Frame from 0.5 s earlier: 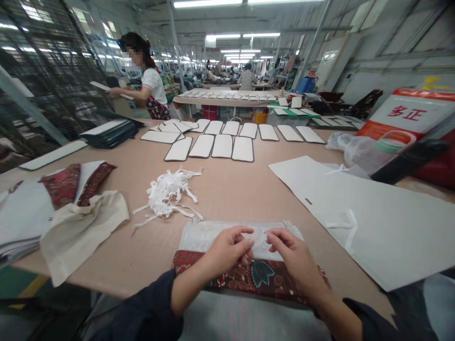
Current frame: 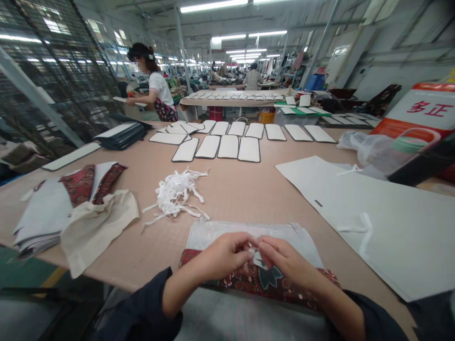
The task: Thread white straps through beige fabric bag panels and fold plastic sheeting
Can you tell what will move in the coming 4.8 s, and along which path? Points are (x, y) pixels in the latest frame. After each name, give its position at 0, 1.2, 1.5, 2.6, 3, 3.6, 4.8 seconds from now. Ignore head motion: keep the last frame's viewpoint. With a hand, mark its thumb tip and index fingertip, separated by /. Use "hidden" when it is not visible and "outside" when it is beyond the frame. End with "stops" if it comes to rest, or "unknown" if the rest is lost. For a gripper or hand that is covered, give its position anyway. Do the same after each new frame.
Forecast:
floral fabric panel with grey backing: (252, 256) (252, 256) (252, 256) (250, 250) (249, 246) (244, 244) (250, 246)
white strap: (256, 252) (242, 228) (243, 229) (244, 226) (245, 224) (244, 226) (251, 226)
left hand: (250, 258)/(257, 255) (202, 225)/(203, 229) (202, 226)/(203, 228) (235, 231)/(238, 225) (258, 243)/(257, 237) (263, 237)/(270, 229) (224, 226)/(226, 227)
right hand: (260, 242)/(258, 258) (281, 235)/(285, 242) (281, 235)/(285, 242) (283, 231)/(283, 236) (297, 233)/(299, 238) (304, 233)/(305, 236) (306, 237)/(305, 238)

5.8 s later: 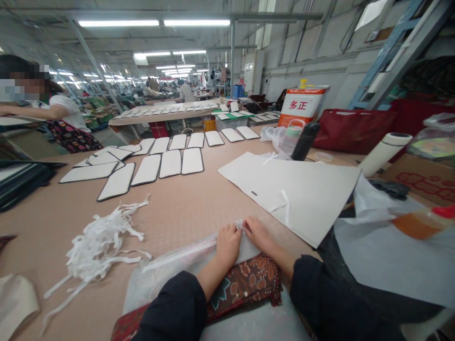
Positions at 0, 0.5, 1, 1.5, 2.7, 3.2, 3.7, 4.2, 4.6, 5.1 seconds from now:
floral fabric panel with grey backing: (199, 263) (199, 261) (200, 262) (200, 262) (210, 267) (207, 271) stops
left hand: (240, 235)/(241, 234) (240, 237)/(242, 233) (241, 239)/(242, 234) (236, 236)/(236, 235) (155, 277)/(161, 275) (142, 294)/(148, 284) (137, 290)/(144, 286) (137, 291)/(135, 293) (137, 285)/(135, 276) (138, 288)/(143, 286)
right hand: (247, 230)/(243, 228) (246, 226)/(245, 228) (246, 227)/(244, 226) (247, 231)/(241, 233) (243, 239)/(240, 246) (156, 279)/(158, 284) (150, 277)/(151, 279) (153, 277)/(145, 278) (152, 272)/(139, 274) (146, 270)/(143, 277)

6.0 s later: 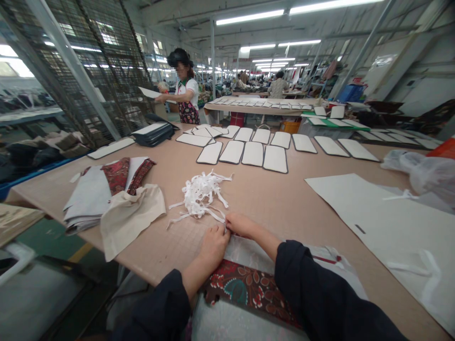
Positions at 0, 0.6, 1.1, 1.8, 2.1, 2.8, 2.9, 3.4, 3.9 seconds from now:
floral fabric panel with grey backing: (272, 264) (269, 259) (276, 258) (278, 297) stops
white strap: hidden hidden hidden (217, 215) (243, 203) (274, 214) (269, 212) (313, 222) (280, 236)
left hand: (226, 238)/(229, 232) (227, 233)/(229, 233) (248, 257)/(246, 260) (214, 218)/(216, 202) (184, 203)/(189, 196) (240, 211)/(244, 199) (230, 204)/(233, 202) (285, 217)/(287, 227) (254, 240)/(248, 244)
right hand: (229, 225)/(228, 228) (263, 241)/(259, 242) (302, 271)/(291, 266) (224, 217)/(226, 215) (269, 199)/(268, 200) (288, 230)/(289, 229) (314, 216)/(316, 214) (301, 222)/(303, 223) (311, 231)/(309, 229)

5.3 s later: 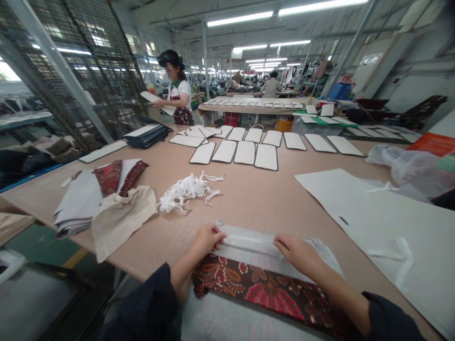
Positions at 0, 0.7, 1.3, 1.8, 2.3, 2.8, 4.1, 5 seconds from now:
floral fabric panel with grey backing: (263, 256) (263, 256) (262, 253) (263, 253) (271, 252) (271, 250) (273, 254) (273, 248)
white strap: (255, 244) (251, 233) (255, 234) (256, 234) (263, 234) (263, 234) (266, 235) (264, 231)
left hand: (227, 234)/(222, 236) (215, 230)/(217, 232) (223, 231)/(223, 233) (231, 237)/(238, 232) (262, 246)/(263, 246) (271, 245)/(279, 240) (240, 239)/(245, 236) (324, 246)/(319, 242)
right hand: (277, 242)/(276, 249) (271, 237)/(271, 241) (272, 236)/(273, 240) (271, 236)/(271, 239) (310, 246)/(311, 253) (327, 251)/(325, 254) (328, 261)/(315, 258) (335, 252)/(334, 249)

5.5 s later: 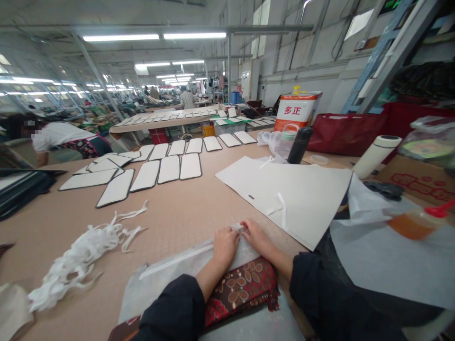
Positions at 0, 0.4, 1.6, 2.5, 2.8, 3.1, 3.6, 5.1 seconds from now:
floral fabric panel with grey backing: (198, 264) (196, 264) (195, 268) (198, 274) (190, 279) stops
left hand: (239, 237)/(238, 239) (238, 241)/(239, 237) (230, 240)/(230, 238) (150, 284)/(156, 282) (141, 287)/(146, 283) (135, 295)/(138, 294) (137, 298)/(143, 291) (133, 293)/(131, 283)
right hand: (245, 234)/(240, 228) (240, 229)/(243, 234) (243, 235)/(236, 235) (242, 244)/(236, 248) (206, 255)/(203, 262) (147, 280)/(149, 281) (147, 280)/(149, 282) (161, 279)/(160, 282)

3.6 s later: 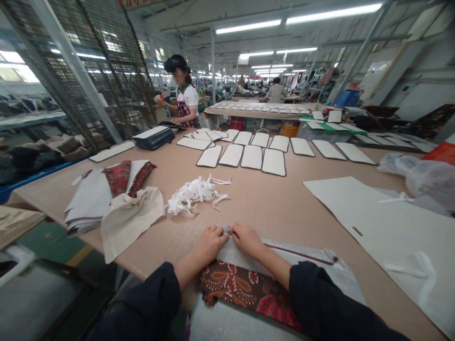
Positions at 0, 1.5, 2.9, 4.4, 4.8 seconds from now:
left hand: (226, 241)/(228, 239) (224, 236)/(222, 228) (224, 234)/(224, 227) (224, 233)/(219, 217) (224, 234)/(219, 221)
right hand: (233, 234)/(232, 236) (244, 241)/(243, 242) (235, 237)/(229, 240) (234, 235)/(223, 227) (234, 230)/(226, 230)

